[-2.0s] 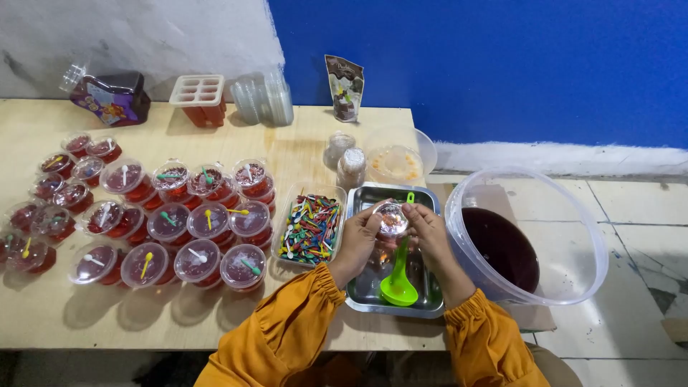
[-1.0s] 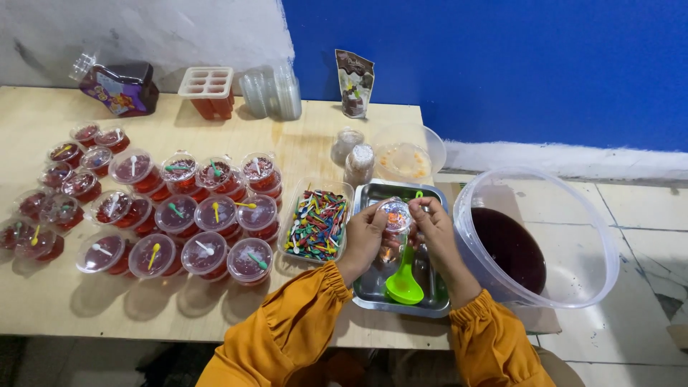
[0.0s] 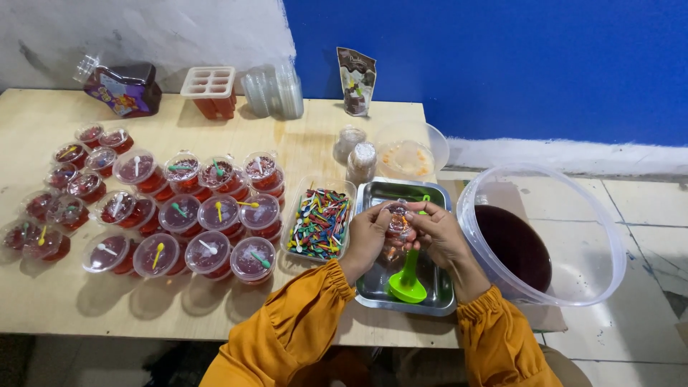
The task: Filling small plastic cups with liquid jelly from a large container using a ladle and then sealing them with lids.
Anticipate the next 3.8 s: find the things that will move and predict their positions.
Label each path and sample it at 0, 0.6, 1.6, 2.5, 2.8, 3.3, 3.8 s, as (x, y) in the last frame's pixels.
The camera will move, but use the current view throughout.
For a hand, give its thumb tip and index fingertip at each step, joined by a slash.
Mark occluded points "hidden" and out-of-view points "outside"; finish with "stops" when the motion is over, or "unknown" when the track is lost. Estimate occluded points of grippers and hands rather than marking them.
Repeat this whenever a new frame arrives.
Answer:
left hand: (387, 211)/(397, 203) (386, 210)/(395, 203) (396, 209)/(395, 193) (383, 220)/(382, 209) (359, 200)/(355, 192) (333, 207)/(331, 207) (329, 208)/(331, 208)
right hand: (407, 216)/(407, 207) (402, 223)/(406, 208) (410, 210)/(410, 199) (399, 218)/(396, 210) (400, 213)/(403, 203) (350, 207)/(349, 204) (344, 205)/(343, 204)

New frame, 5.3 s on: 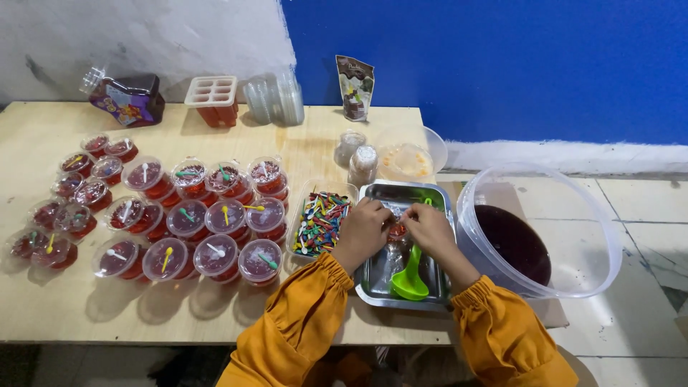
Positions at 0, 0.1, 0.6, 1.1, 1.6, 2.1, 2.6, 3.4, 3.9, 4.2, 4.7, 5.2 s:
small lidded cup of red jelly with sprinkles: (396, 230) (396, 230) (396, 230) (396, 230) (396, 230) (396, 230) (396, 230) (396, 230) (396, 230) (396, 225) (387, 202) (312, 199)
tiny yellow plastic spoon: hidden hidden (396, 220) (396, 219) (397, 220) (397, 219) (397, 221) (397, 220) (394, 220) (395, 220) (388, 199) (313, 193)
left hand: (390, 224)/(388, 223) (390, 225)/(388, 223) (389, 225)/(386, 221) (387, 220)/(389, 210) (384, 223)/(385, 220) (384, 221)/(384, 218) (388, 221)/(384, 218) (388, 223)/(387, 220) (378, 216)/(371, 215) (380, 217)/(373, 217) (374, 198)/(369, 198) (294, 216)/(285, 197)
right hand: (401, 221)/(403, 224) (401, 223)/(402, 225) (400, 220)/(402, 219) (402, 218)/(403, 215) (403, 218)/(403, 215) (406, 218)/(405, 216) (405, 219)/(405, 217) (408, 217)/(406, 215) (409, 218)/(404, 214) (410, 212)/(407, 214) (405, 195)/(401, 196) (326, 191)/(327, 190)

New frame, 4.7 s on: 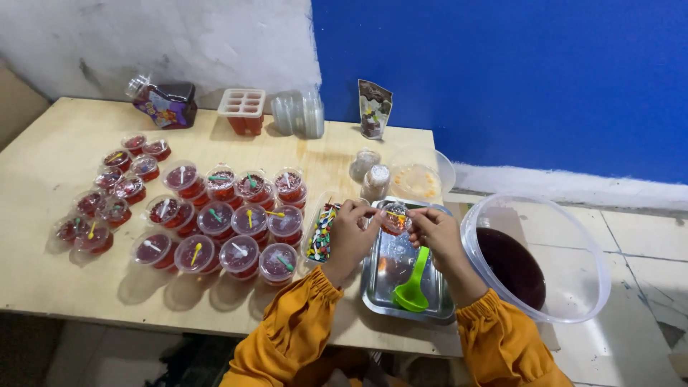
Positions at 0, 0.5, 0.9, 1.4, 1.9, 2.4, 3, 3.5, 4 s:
small lidded cup of red jelly with sprinkles: (394, 219) (327, 212) (224, 211) (196, 210) (204, 204) stops
tiny yellow plastic spoon: (396, 216) (327, 206) (225, 206) (196, 206) (204, 200) stops
empty clear plastic cup with hinged lid: hidden hidden hidden hidden hidden hidden (371, 165) (371, 166) (393, 146)
left hand: (383, 215)/(378, 214) (313, 227)/(306, 209) (203, 226)/(195, 209) (173, 226)/(163, 213) (166, 220)/(153, 205) (291, 191)/(289, 174) (376, 191)/(358, 152) (369, 191)/(362, 171) (375, 180)/(361, 153)
right hand: (411, 214)/(408, 215) (341, 206)/(343, 205) (242, 217)/(238, 206) (210, 221)/(204, 204) (209, 225)/(213, 206) (309, 177)/(306, 162) (361, 175)/(376, 154) (359, 174)/(376, 158) (387, 145)/(405, 135)

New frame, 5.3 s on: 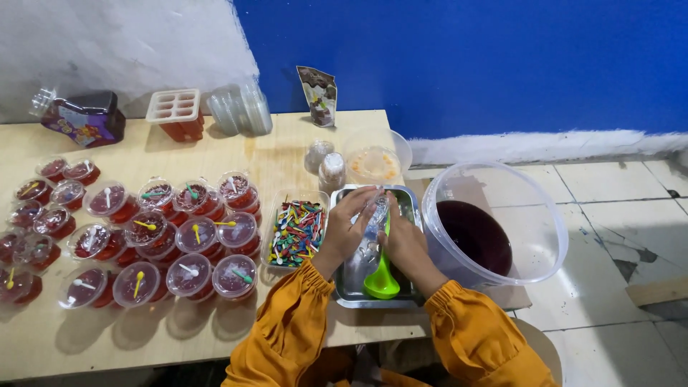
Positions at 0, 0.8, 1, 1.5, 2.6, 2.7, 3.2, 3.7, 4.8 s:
empty clear plastic cup with hinged lid: (374, 207) (404, 201) (425, 206) (421, 211) (425, 211) stops
green plastic ladle: (384, 258) (537, 182) (522, 184) (461, 195) (459, 214) (458, 201) (485, 223) (461, 196) (490, 197)
left hand: (375, 204)/(383, 192) (399, 181)/(409, 176) (416, 183)/(423, 182) (418, 190)/(421, 191) stops
right hand: (378, 234)/(390, 193) (537, 169)/(671, 130) (529, 171)/(596, 124) (473, 186)/(475, 175) (474, 198)/(466, 197) (477, 189)/(469, 185) (477, 209)/(476, 214) (481, 185)/(473, 179) (492, 181)/(490, 178)

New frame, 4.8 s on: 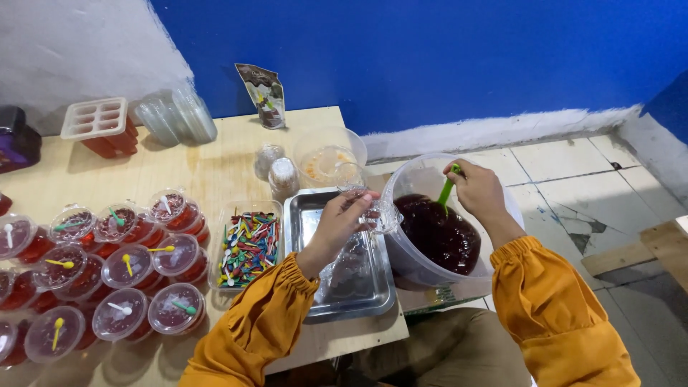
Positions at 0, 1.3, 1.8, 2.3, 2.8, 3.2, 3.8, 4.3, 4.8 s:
green plastic ladle: (445, 193) (424, 237) (433, 203) (418, 223) (440, 206) (430, 239) (444, 208) (413, 210) (448, 221)
right hand: (446, 176)/(445, 173) (420, 215)/(414, 218) (432, 194)/(427, 193) (425, 200)/(417, 209) (436, 189)/(436, 191) (427, 225)/(424, 225) (437, 197)/(440, 194) (423, 204)/(418, 199) (436, 210)/(440, 214)

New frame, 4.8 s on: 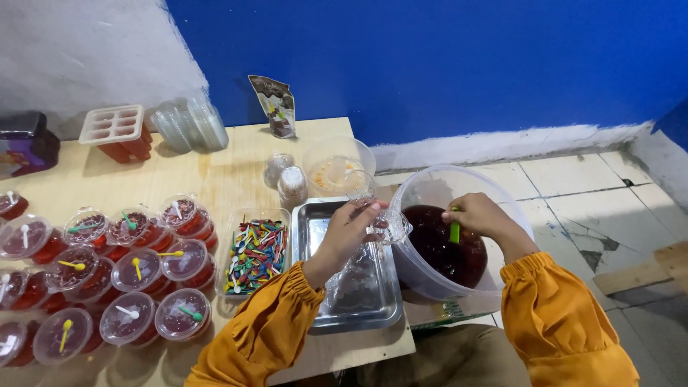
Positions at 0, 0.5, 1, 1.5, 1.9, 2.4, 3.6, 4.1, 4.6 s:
green plastic ladle: (455, 232) (421, 219) (453, 234) (428, 204) (455, 232) (432, 213) (423, 208) (446, 241) (427, 208)
right hand: (443, 221)/(447, 225) (439, 201)/(435, 201) (442, 216)/(446, 225) (444, 182)/(441, 183) (446, 206)/(448, 219) (450, 174)/(444, 181) (439, 197)/(434, 192) (438, 217)/(439, 224) (442, 194)/(436, 194)

